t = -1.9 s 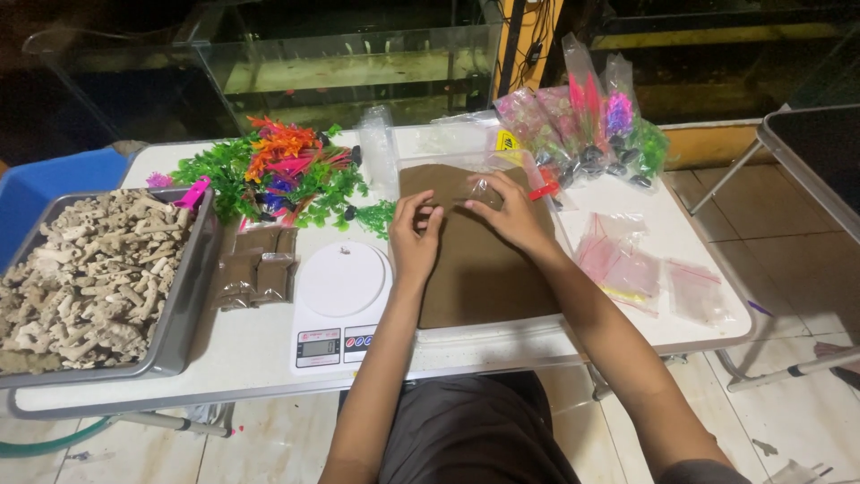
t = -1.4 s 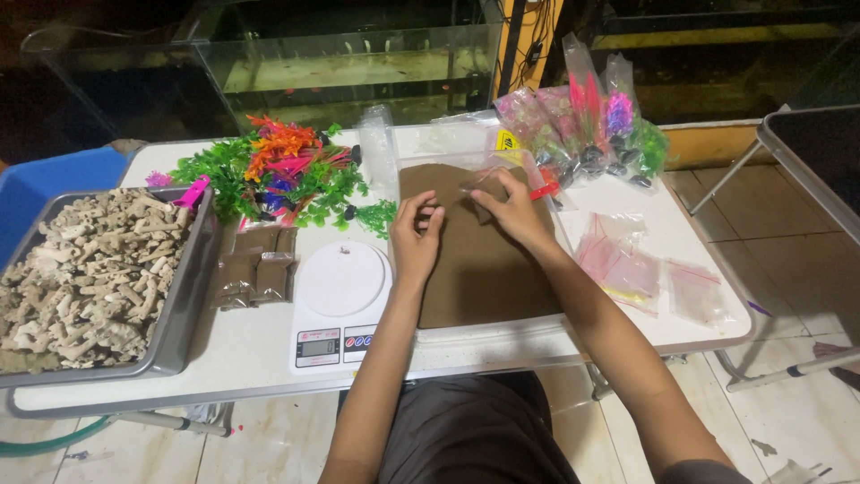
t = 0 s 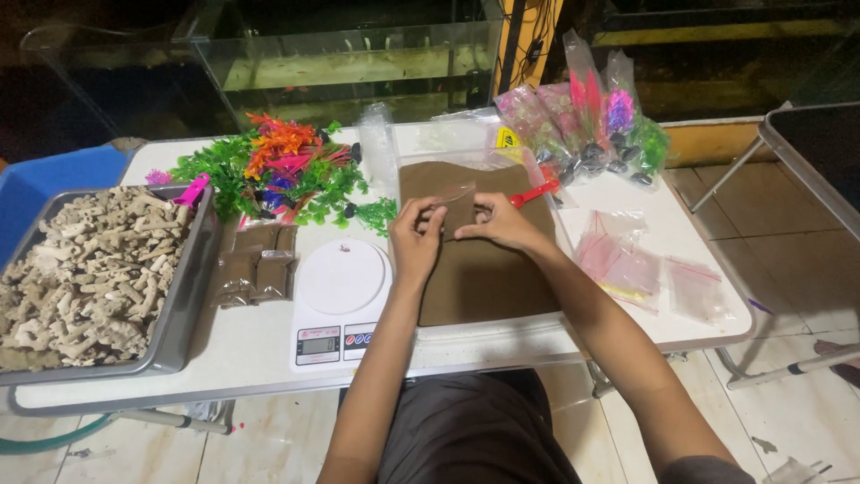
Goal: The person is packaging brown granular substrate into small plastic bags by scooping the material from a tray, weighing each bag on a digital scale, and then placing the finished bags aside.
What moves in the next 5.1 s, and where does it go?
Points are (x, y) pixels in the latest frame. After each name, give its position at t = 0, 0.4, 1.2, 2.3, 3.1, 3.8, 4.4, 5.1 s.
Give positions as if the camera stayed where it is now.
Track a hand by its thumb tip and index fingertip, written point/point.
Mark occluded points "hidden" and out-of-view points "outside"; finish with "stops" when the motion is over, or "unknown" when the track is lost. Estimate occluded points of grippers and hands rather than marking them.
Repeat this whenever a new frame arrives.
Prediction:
left hand: (443, 208)/(439, 198) (454, 214)/(437, 195) (465, 226)/(443, 195) (442, 210)/(442, 209) (451, 220)/(449, 217) stops
right hand: (456, 238)/(456, 212) (454, 226)/(458, 198) (460, 202)/(468, 186) (460, 221)/(460, 206) (452, 223)/(455, 216) (460, 216)/(462, 213) stops

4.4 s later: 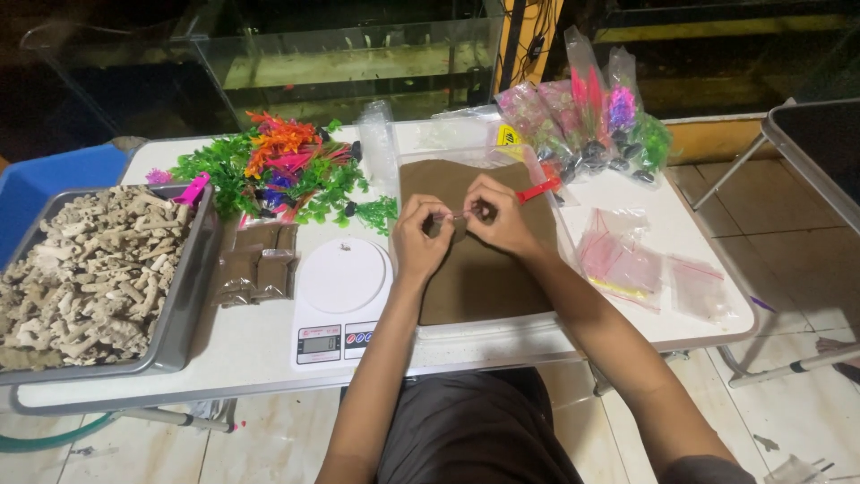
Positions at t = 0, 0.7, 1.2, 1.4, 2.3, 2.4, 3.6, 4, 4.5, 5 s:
small zip bag filled with brown substrate: (457, 225) (458, 224) (463, 223) (409, 236) (344, 264) (344, 264) (370, 269) (499, 324) (498, 335) (483, 329)
left hand: (449, 218)/(447, 216) (449, 215)/(447, 212) (467, 233)/(450, 203) (416, 250)/(394, 225) (164, 325)/(200, 326) (171, 321)/(201, 321) (381, 283)/(354, 259) (482, 347)/(464, 290) (486, 309)/(491, 306) (483, 320)/(461, 317)
right hand: (460, 212)/(466, 210) (464, 208)/(468, 209) (491, 210)/(492, 208) (509, 271)/(519, 228) (535, 306)/(541, 308) (535, 302)/(539, 306) (521, 320)/(536, 313) (495, 331)/(505, 349) (493, 347)/(489, 326) (481, 351)/(470, 323)

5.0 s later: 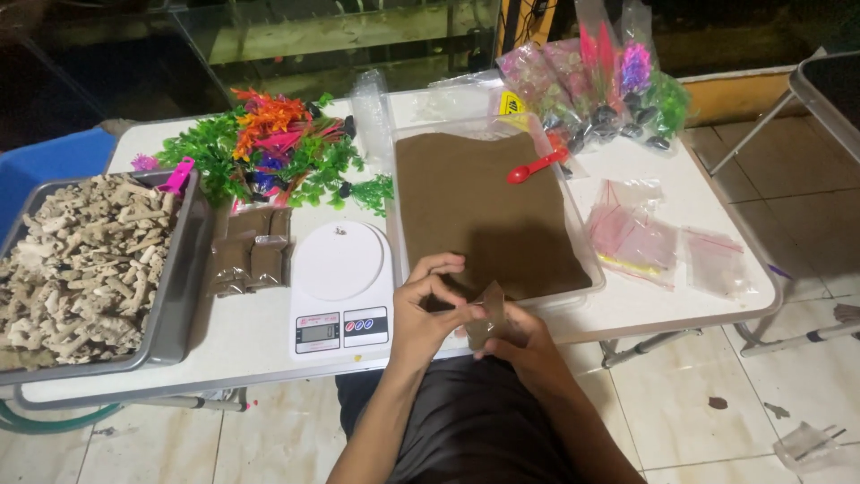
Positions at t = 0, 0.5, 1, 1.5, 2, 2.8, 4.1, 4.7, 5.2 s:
small zip bag filled with brown substrate: (486, 317) (511, 310) (528, 291) (601, 274) (601, 275) (603, 278) (573, 282) (570, 280) (519, 298)
left hand: (485, 311)/(462, 308) (482, 311)/(478, 305) (496, 288)/(506, 284) (498, 297)/(499, 270) (499, 299)/(499, 271) (468, 282)/(481, 287) (541, 338)/(547, 283) (543, 340)/(546, 282) (497, 301)/(498, 273)
right hand: (484, 342)/(473, 311) (508, 333)/(516, 301) (538, 307)/(547, 276) (592, 283)/(624, 256) (589, 284)/(619, 257) (589, 285)/(638, 247) (555, 294)/(603, 250) (552, 297)/(603, 250) (516, 316)/(532, 278)

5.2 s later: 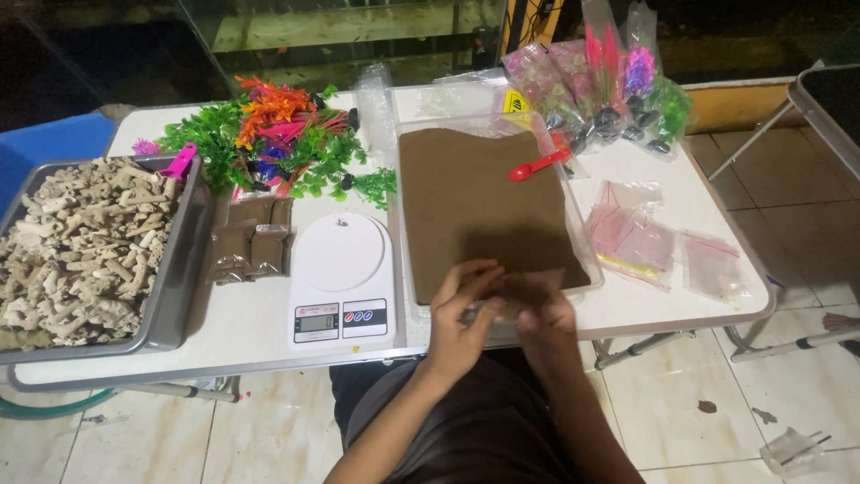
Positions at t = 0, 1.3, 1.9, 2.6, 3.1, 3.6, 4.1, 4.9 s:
small zip bag filled with brown substrate: (521, 294) (476, 311) (474, 323) (417, 305) (336, 243) (336, 243) (336, 243) (232, 207)
left hand: (501, 295)/(502, 267) (460, 293)/(462, 295) (467, 302)/(468, 308) (391, 276)/(397, 281) (290, 237)/(281, 218) (204, 301)/(221, 303) (239, 296)/(241, 305) (244, 222)/(232, 211)
right hand: (518, 312)/(534, 275) (489, 302)/(491, 297) (469, 308)/(475, 309) (478, 320)/(491, 296) (548, 318)/(550, 327) (533, 325)/(534, 325) stops

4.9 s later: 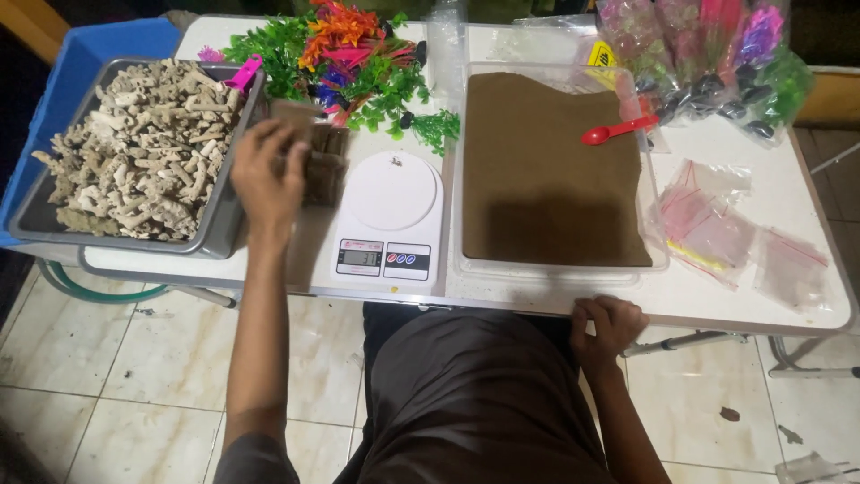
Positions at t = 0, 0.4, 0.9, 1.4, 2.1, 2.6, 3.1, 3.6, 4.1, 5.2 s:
small zip bag filled with brown substrate: (292, 129) (299, 155) (308, 146) (301, 131) (284, 95) stops
empty clear zip bag: hidden hidden hidden hidden hidden hidden hidden (712, 238) (749, 218) (704, 235)
left hand: (301, 146)/(292, 133) (299, 163)/(297, 137) (306, 150)/(307, 133) (350, 193)/(323, 139) (331, 215)/(324, 184) (312, 188)/(318, 174) (383, 194)/(395, 197) (448, 208)/(438, 197) (460, 231)/(458, 230) (531, 260)/(540, 236)
right hand: (576, 302)/(576, 301) (577, 301)/(577, 301) (580, 303)/(577, 304) (579, 305)/(578, 305) (598, 297)/(594, 300) (689, 86)/(695, 86) (706, 29)/(695, 29) (737, 246)/(736, 222) (774, 208)/(779, 189) (735, 234)/(733, 231)

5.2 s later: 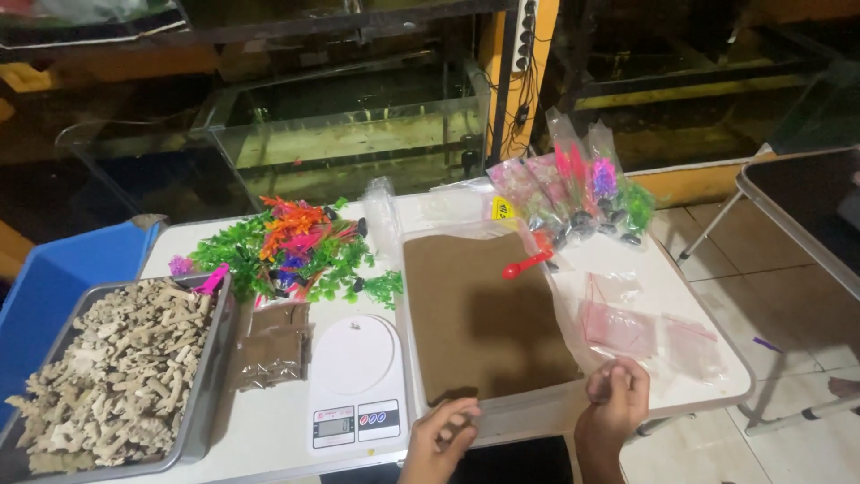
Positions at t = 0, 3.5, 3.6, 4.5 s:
empty clear zip bag: (599, 372) (470, 409) (464, 406) (465, 326)
left hand: (475, 428)/(477, 403) (477, 416)/(489, 383) (484, 418)/(492, 371) (487, 340)/(474, 302)

